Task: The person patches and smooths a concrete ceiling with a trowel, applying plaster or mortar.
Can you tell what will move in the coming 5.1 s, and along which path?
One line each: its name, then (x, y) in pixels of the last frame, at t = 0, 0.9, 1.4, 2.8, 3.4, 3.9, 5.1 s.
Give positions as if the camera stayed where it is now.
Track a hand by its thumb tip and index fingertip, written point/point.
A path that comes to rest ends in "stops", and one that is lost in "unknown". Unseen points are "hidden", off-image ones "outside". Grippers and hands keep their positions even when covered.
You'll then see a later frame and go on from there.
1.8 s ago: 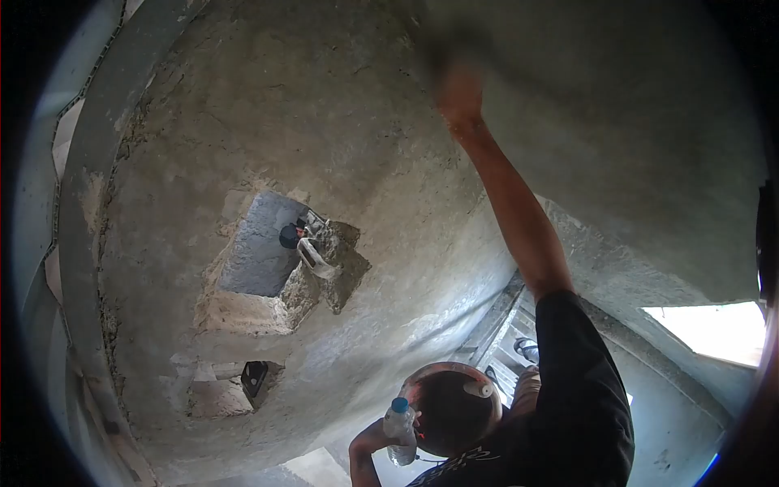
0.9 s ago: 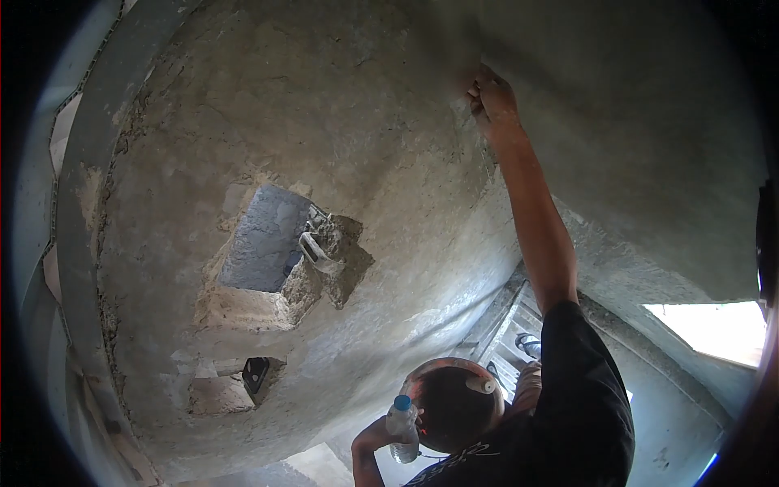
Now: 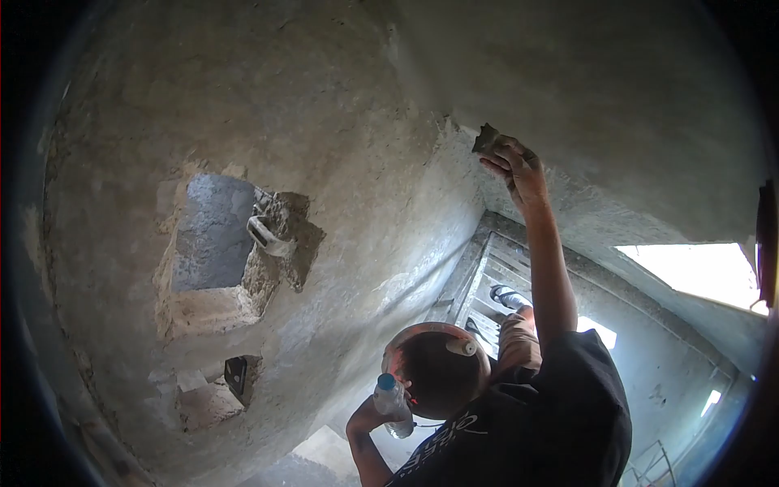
small cement-covered sponge: (486, 140) outside (378, 2) (383, 19) (398, 33) (419, 47) (411, 11)
right hand: (504, 145)/(494, 139) (373, 10)/outside (370, 23)/(375, 2) (364, 37)/(369, 13) (388, 44)/(382, 22) (431, 45)/(419, 41) (392, 16)/outside

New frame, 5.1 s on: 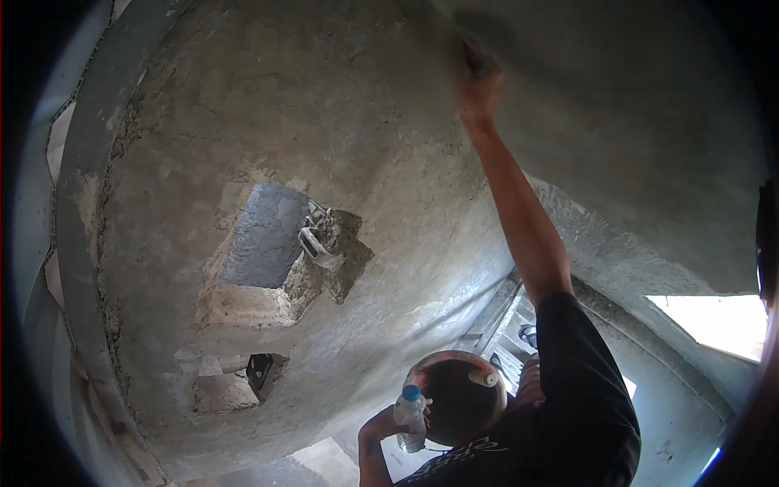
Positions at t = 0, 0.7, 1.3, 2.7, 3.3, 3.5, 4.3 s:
small cement-covered sponge: (470, 54) (440, 53) (425, 23) (432, 39) (451, 72) (450, 37) (442, 53)
right hand: (453, 57)/(461, 42) (433, 81)/(432, 50) (424, 24)/(417, 10) (438, 46)/(438, 22) (448, 75)/(448, 51) (445, 47)/(447, 24) (444, 66)/(448, 36)

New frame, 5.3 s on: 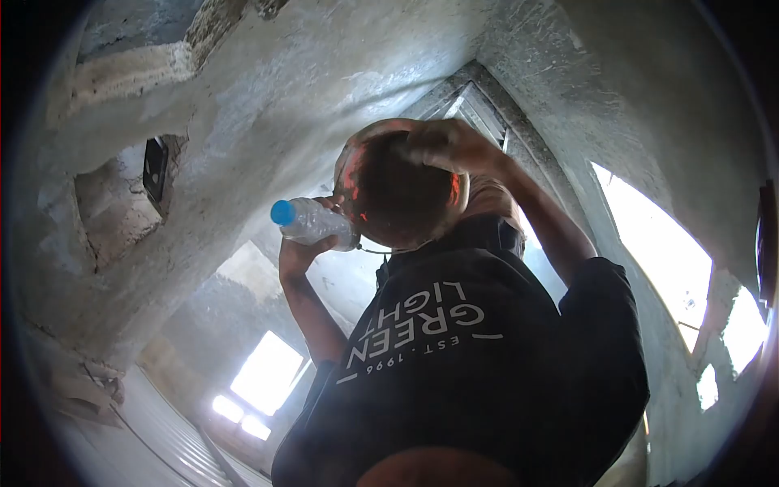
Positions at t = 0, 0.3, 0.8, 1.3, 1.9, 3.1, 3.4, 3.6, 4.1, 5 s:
clear plastic bottle with blue cap: (315, 224) (308, 248) (309, 264) (311, 268) (315, 253) (327, 205) (327, 204) (327, 205) (328, 210) (333, 208)
small cement-covered sponge: (420, 149) (382, 189) hidden hidden (404, 187) hidden hidden hidden hidden hidden
left hand: (339, 240)/(325, 205) (330, 260)/(316, 228) (332, 273)/(319, 246) (332, 281)/(320, 249) (335, 268)/(323, 238) (349, 226)/(340, 190) (348, 225)/(338, 188) (347, 225)/(338, 187) (347, 231)/(339, 194) (352, 230)/(343, 193)
right hand: (417, 148)/(414, 147) (390, 193)/(386, 194) (419, 191)/(422, 191) (416, 197)/(417, 192) (402, 198)/(402, 200) unknown

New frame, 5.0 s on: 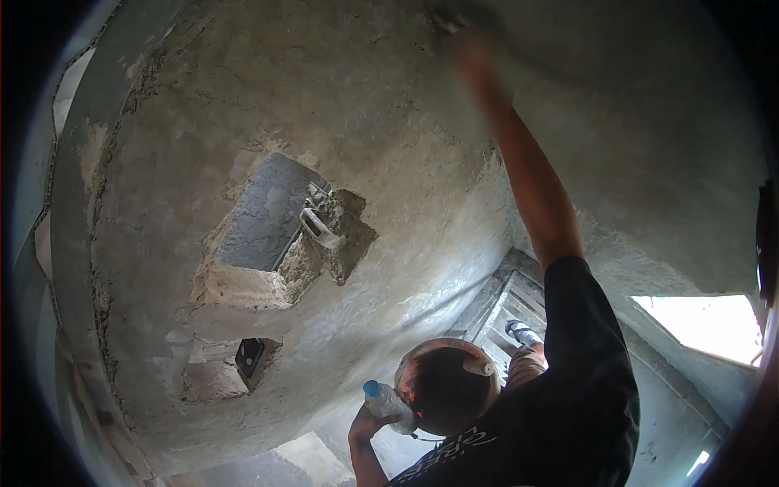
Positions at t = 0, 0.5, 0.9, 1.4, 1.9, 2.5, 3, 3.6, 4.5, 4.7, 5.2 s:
clear plastic bottle with blue cap: (389, 405) (390, 405) (391, 404) (390, 404) (391, 405) (393, 405) (394, 406) (394, 405) (395, 406) (394, 406) (369, 416)
small cement-covered sponge: (446, 24) (453, 27) (456, 57) (468, 68) (466, 48) (466, 65) (468, 75) (480, 97) (468, 74) (491, 153) (477, 295)
left hand: (403, 420)/(397, 396) (403, 419)/(396, 395) (404, 418)/(400, 394) (405, 418)/(400, 393) (401, 419)/(395, 396) (403, 417)/(397, 394) (405, 421)/(400, 396) (407, 418)/(402, 394) (409, 419)/(407, 396) (410, 420)/(407, 397) (385, 425)/(371, 403)
right hand: (453, 39)/(447, 17) (447, 46)/(451, 16) (449, 74)/(462, 49) (451, 67)/(468, 43) (463, 58)/(468, 37) (462, 71)/(463, 51) (462, 85)/(465, 64) (473, 98)/(475, 84) (462, 89)/(464, 77) (488, 155)/(490, 140) (488, 292)/(480, 283)

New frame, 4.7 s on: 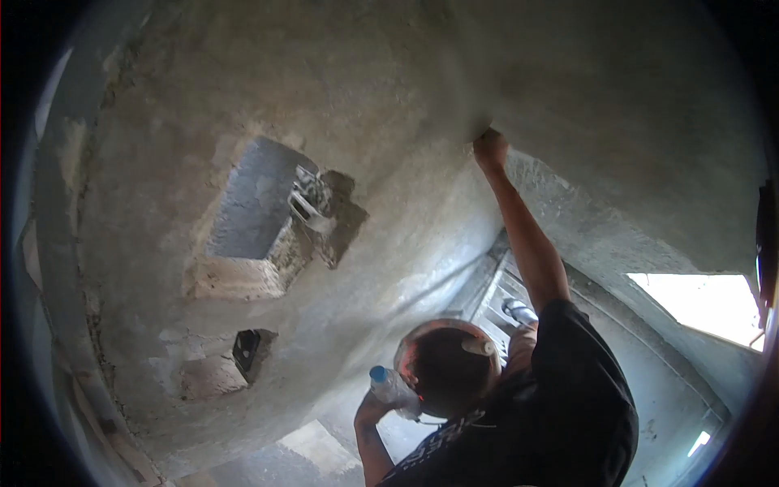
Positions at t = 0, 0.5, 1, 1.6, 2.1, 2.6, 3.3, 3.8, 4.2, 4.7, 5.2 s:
clear plastic bottle with blue cap: (394, 391) (369, 403) (370, 421) (398, 417) (401, 417) (403, 414) stops
small cement-covered sponge: (482, 129) (473, 273) (428, 358) hidden hidden hidden hidden (417, 353) (464, 182) (465, 43) (471, 70)
left hand: (411, 404)/(407, 381) (386, 411)/(371, 389) (383, 425)/(373, 409) (408, 421)/(406, 412) (411, 421)/(408, 413) (410, 416)/(408, 409) (407, 414)/(408, 406) (408, 417)/(407, 413) (408, 413)/(408, 408) (405, 403)/(407, 404) (406, 401)/(407, 403)
right hand: (478, 131)/(480, 116) (485, 270)/(476, 261) (432, 357)/(431, 350) (457, 372)/(458, 371) (464, 376)/(464, 371) (466, 371)/(461, 364) (468, 374)/(463, 370) (429, 345)/(422, 342) (474, 177)/(466, 171) (464, 52)/(461, 35) (471, 79)/(470, 63)

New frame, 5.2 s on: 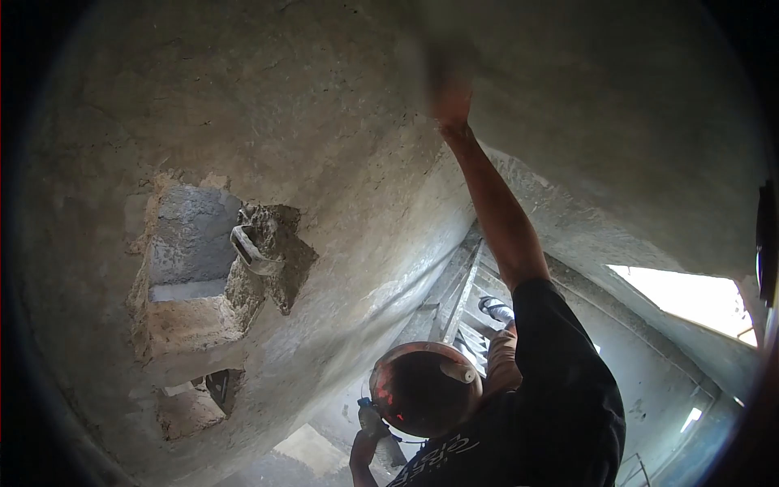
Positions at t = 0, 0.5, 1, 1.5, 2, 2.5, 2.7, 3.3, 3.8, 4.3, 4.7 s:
clear plastic bottle with blue cap: (380, 433) (380, 434) (379, 433) (356, 432) (367, 414) (374, 413) (374, 414) (372, 415) (379, 413) stops
small cement-covered sponge: (438, 63) (437, 63) (428, 56) (440, 59) (441, 56) outside (453, 31) (439, 60) (442, 62) (445, 42) (438, 25)
left hand: (384, 425)/(386, 425) (385, 428)/(386, 426) (383, 426)/(386, 428) (365, 433)/(356, 420) (392, 423)/(371, 397) (397, 421)/(378, 397) (395, 423)/(378, 400) (395, 424)/(376, 399) (401, 423)/(385, 398) stops
right hand: (439, 74)/(437, 55) (424, 56)/(426, 42) (425, 60)/(419, 37) (436, 58)/(432, 33) (431, 60)/(430, 51) (396, 18)/(414, 13) (445, 22)/(442, 15) (430, 56)/(427, 36) (433, 66)/(434, 48) (433, 43)/(437, 43) (430, 31)/(438, 25)

